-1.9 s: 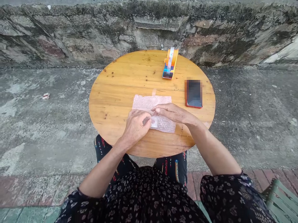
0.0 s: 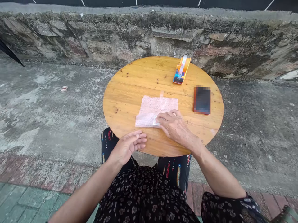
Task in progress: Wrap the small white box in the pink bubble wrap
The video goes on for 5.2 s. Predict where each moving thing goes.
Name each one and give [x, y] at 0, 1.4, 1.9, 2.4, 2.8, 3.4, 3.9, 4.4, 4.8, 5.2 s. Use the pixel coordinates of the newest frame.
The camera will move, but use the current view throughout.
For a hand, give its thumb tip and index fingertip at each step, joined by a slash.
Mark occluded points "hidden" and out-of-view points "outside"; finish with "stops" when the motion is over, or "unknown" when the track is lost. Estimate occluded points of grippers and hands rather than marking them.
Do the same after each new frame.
pink bubble wrap sheet: [156, 112] [160, 112] [160, 113] [161, 112] [162, 113] [163, 112] stops
left hand: [140, 135]/[142, 132] [150, 119]/[147, 120] [152, 120]/[150, 119] [151, 120]/[150, 118] [151, 120]/[151, 119] [154, 116]/[155, 117] [155, 115]/[154, 115] [157, 116]/[157, 118] [158, 118]/[160, 121] [155, 119]/[162, 121]
right hand: [160, 124]/[157, 123] [161, 123]/[159, 124] [162, 122]/[159, 124] [161, 122]/[160, 124] [161, 122]/[158, 124] [160, 122]/[157, 123] [159, 123]/[157, 124] [161, 123]/[159, 121] [159, 123]/[156, 114] [160, 124]/[156, 120]

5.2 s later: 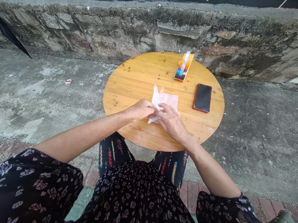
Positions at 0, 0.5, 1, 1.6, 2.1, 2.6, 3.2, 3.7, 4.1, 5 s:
left hand: [153, 113]/[159, 116] [152, 113]/[158, 113] [148, 122]/[150, 114] [150, 116]/[150, 115] [153, 118]/[157, 118] [154, 120]/[160, 119] [154, 123]/[160, 122] [152, 119]/[158, 120] [156, 116]/[158, 117] [155, 117]/[158, 118]
right hand: [158, 118]/[154, 114] [158, 118]/[155, 115] [159, 119]/[156, 116] [158, 118]/[156, 117] [158, 119]/[157, 110] [158, 119]/[157, 110] [160, 121]/[156, 113] [159, 121]/[157, 116] [161, 122]/[159, 116] [164, 98]/[164, 90]

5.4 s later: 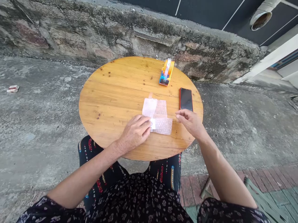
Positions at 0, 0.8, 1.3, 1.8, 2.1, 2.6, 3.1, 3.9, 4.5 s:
pink bubble wrap sheet: [156, 116] [154, 116] [155, 116] [155, 116] [154, 116] [151, 114] stops
left hand: [149, 126]/[152, 126] [149, 126]/[153, 125] [150, 127]/[153, 126] [149, 127]/[152, 127] [150, 127]/[152, 128] [151, 128]/[152, 128] [150, 126]/[152, 121] [146, 127]/[152, 118] [150, 124]/[151, 122]
right hand: [176, 115]/[175, 114] [158, 124]/[159, 118] [164, 126]/[168, 120] [163, 127]/[166, 129] [162, 127]/[165, 131] [155, 123]/[156, 128] [153, 125]/[150, 128] [152, 128]/[148, 127] [153, 129]/[149, 125]

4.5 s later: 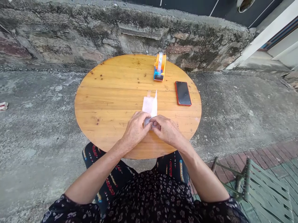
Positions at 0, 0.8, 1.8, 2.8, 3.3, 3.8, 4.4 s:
pink bubble wrap sheet: [149, 111] [151, 113] [151, 112] [151, 113] [152, 112] [151, 112] [152, 118]
left hand: [151, 122]/[151, 120] [151, 122]/[153, 122] [152, 121]/[157, 116] [152, 120]/[157, 116] [152, 121]/[157, 118] [151, 122]/[156, 118] [154, 129]/[158, 125]
right hand: [154, 126]/[150, 123] [158, 109]/[150, 108] [152, 112]/[151, 116] [154, 112]/[151, 115] [162, 117]/[155, 114] [153, 131]/[153, 114] [157, 137]/[154, 122]

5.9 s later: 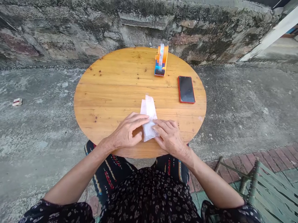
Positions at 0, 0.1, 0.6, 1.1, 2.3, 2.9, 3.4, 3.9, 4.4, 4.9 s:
pink bubble wrap sheet: [149, 118] [149, 118] [148, 119] [148, 117] [146, 114] stops
small white box: hidden hidden hidden hidden [147, 122] [148, 121] [147, 120] [145, 116] stops
left hand: [140, 131]/[152, 122] [137, 135]/[150, 123] [144, 136]/[152, 128] [144, 132]/[152, 123] [139, 112]/[141, 113] [143, 112]/[141, 117] [143, 114]/[139, 117] [139, 113]/[136, 116] [133, 111]/[135, 110] [142, 110]/[140, 114]
right hand: [155, 134]/[151, 129] [155, 134]/[151, 128] [156, 134]/[152, 127] [157, 129]/[150, 123] [151, 125]/[146, 119] [152, 124]/[147, 120] [151, 126]/[145, 119] [149, 123]/[147, 118] [148, 122]/[146, 118] [149, 125]/[147, 120]

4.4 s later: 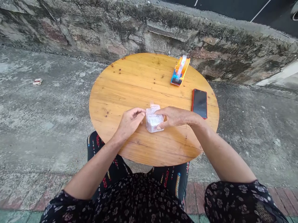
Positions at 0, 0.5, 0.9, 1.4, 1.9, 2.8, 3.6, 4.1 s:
pink bubble wrap sheet: [154, 120] [155, 121] [155, 121] [154, 120] [154, 119] [154, 125] stops
small white box: [155, 121] [156, 123] [156, 122] [155, 122] [155, 121] [153, 126] [154, 128] [155, 126]
left hand: [145, 115]/[147, 114] [153, 114]/[150, 118] [151, 117]/[148, 119] [147, 117]/[144, 119] [142, 115]/[145, 113] [148, 132]/[153, 121] [153, 132]/[156, 121] [153, 130]/[156, 120]
right hand: [158, 129]/[156, 124] [158, 132]/[157, 126] [159, 130]/[157, 123] [157, 126]/[158, 123] [155, 123]/[154, 120] [162, 124]/[159, 120] [167, 125]/[159, 121] [165, 126]/[160, 121]

